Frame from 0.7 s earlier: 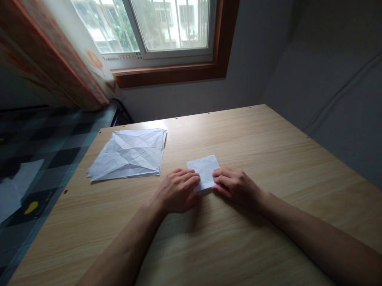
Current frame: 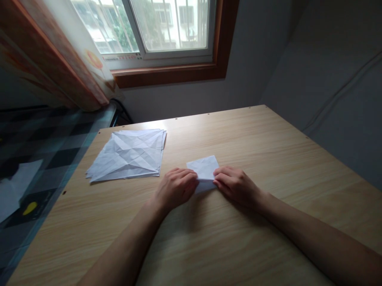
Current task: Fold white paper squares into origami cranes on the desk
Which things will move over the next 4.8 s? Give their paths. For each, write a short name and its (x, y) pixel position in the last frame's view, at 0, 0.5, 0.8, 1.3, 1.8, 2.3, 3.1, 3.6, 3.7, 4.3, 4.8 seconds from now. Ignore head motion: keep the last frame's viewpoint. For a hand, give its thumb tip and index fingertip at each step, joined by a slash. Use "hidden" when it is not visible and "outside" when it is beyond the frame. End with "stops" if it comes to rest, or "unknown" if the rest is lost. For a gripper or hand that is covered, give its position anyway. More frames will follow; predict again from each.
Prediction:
small folded white origami paper: (204, 173) (204, 174) (204, 174) (205, 173) (207, 171) (209, 173) (212, 176) (211, 177) (211, 177) (212, 177) (209, 173)
left hand: (197, 183)/(198, 183) (198, 173)/(192, 177) (197, 171)/(191, 176) (197, 172)/(194, 173) (209, 189)/(206, 180) (206, 188)/(203, 179) (205, 193)/(207, 179) (206, 190)/(207, 179) (207, 190)/(207, 179) (209, 196)/(211, 176) (210, 193)/(210, 173)
right hand: (217, 181)/(217, 186) (215, 177)/(218, 181) (215, 177)/(218, 181) (215, 177)/(218, 180) (216, 179)/(219, 182) (226, 174)/(221, 168) (225, 172)/(218, 172) (215, 170)/(215, 174) (213, 169)/(213, 172) (215, 165)/(216, 166) (219, 170)/(212, 167)

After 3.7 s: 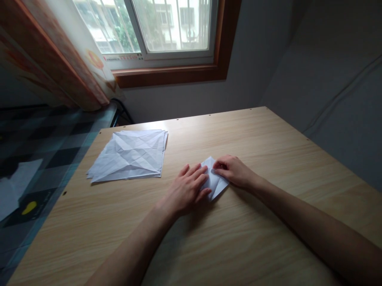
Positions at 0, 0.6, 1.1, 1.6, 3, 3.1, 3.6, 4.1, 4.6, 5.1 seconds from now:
small folded white origami paper: (213, 178) (214, 178) (211, 174) (209, 177) (210, 179) (210, 179) (210, 178) (208, 176) (210, 176) (208, 171)
left hand: (209, 192)/(209, 180) (212, 197)/(213, 177) (212, 194)/(212, 174) (207, 189)/(209, 178) (213, 197)/(197, 186) (213, 196)/(198, 186) (209, 190)/(197, 186) (196, 179)/(194, 185) (201, 181)/(199, 188) (196, 180)/(215, 176)
right hand: (215, 170)/(215, 173) (217, 166)/(218, 167) (222, 171)/(214, 168) (220, 183)/(210, 173) (225, 179)/(221, 181) (225, 177)/(223, 181) (228, 174)/(224, 178) (220, 185)/(219, 187) (208, 189)/(202, 184) (212, 189)/(206, 173)

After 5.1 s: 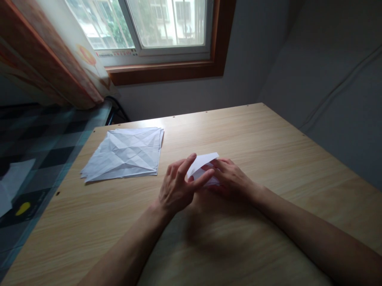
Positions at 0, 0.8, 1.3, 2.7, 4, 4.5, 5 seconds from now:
small folded white origami paper: (203, 168) (204, 170) (201, 169) (197, 170) (209, 169) stops
left hand: (191, 177)/(209, 173) (199, 182)/(199, 181) (196, 174)/(191, 149) (183, 166)/(190, 153) (197, 182)/(206, 179) (204, 186)/(207, 187) (206, 192)/(213, 186)
right hand: (208, 186)/(202, 170) (212, 184)/(213, 184) (213, 182)/(208, 186) (205, 192)/(197, 192) (220, 174)/(218, 176) (217, 173)/(212, 171) (223, 175)/(217, 172)

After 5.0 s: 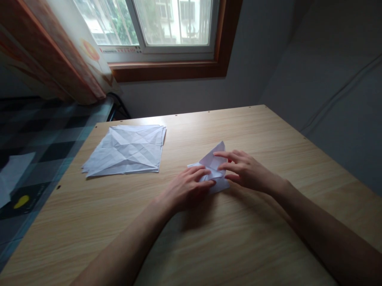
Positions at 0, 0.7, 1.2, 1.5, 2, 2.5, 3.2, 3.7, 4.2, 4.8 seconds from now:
left hand: (207, 191)/(215, 185) (208, 193)/(217, 183) (208, 186)/(211, 185) (207, 189)/(212, 186) (207, 192)/(213, 183) (208, 193)/(210, 171) (208, 189)/(201, 154) (204, 184)/(205, 176) (209, 194)/(203, 164) (209, 197)/(203, 159)
right hand: (224, 174)/(219, 171) (217, 166)/(220, 164) (218, 167)/(214, 162) (215, 165)/(211, 151) (211, 166)/(206, 152) (212, 156)/(214, 141) (220, 166)/(215, 164) (216, 178)/(211, 174) (215, 176)/(213, 156) (217, 168)/(219, 154)

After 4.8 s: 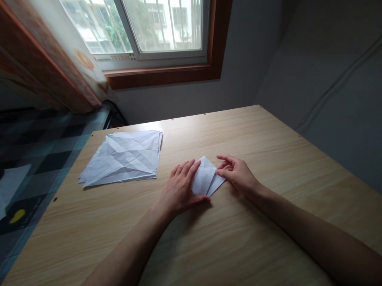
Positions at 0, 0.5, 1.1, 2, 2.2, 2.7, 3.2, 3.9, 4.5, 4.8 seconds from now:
small folded white origami paper: (207, 176) (206, 176) (197, 166) (203, 175) (203, 172) (204, 173) (205, 174) (206, 175) stops
left hand: (209, 200)/(201, 162) (206, 201)/(201, 159) (191, 172)/(188, 169) (207, 196)/(203, 193) (201, 185)/(197, 191) (198, 179)/(197, 178) (202, 190)/(201, 189) (201, 186)/(198, 167) (204, 190)/(204, 174) (208, 196)/(206, 174)
right hand: (215, 171)/(216, 156) (213, 175)/(208, 164) (208, 185)/(207, 170) (215, 188)/(217, 185) (215, 184)/(219, 189) (214, 180)/(217, 182) (222, 189)/(222, 197) (212, 207)/(207, 210) (217, 177)/(212, 179) (214, 175)/(208, 170)

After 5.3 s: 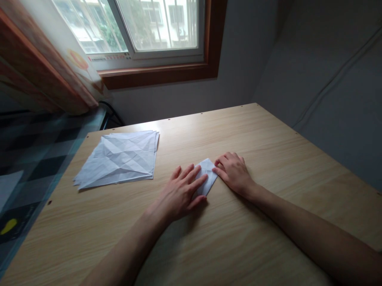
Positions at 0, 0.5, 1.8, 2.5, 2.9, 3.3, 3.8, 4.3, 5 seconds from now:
small folded white origami paper: (205, 177) (205, 178) (202, 176) (201, 174) (201, 173) (198, 172) (202, 169) (200, 170) (196, 172)
left hand: (204, 197)/(207, 177) (209, 203)/(206, 172) (202, 192)/(198, 174) (189, 179)/(188, 188) (194, 183)/(191, 194) (192, 184)/(190, 191) (190, 189)/(206, 176) (194, 186)/(206, 184) (195, 184)/(191, 184)
right hand: (214, 167)/(216, 167) (217, 176)/(205, 164) (215, 174)/(211, 174) (211, 177)/(215, 186) (204, 185)/(199, 188) (200, 192)/(198, 187) (207, 182)/(199, 180) (207, 182)/(205, 184) (207, 183)/(210, 185)

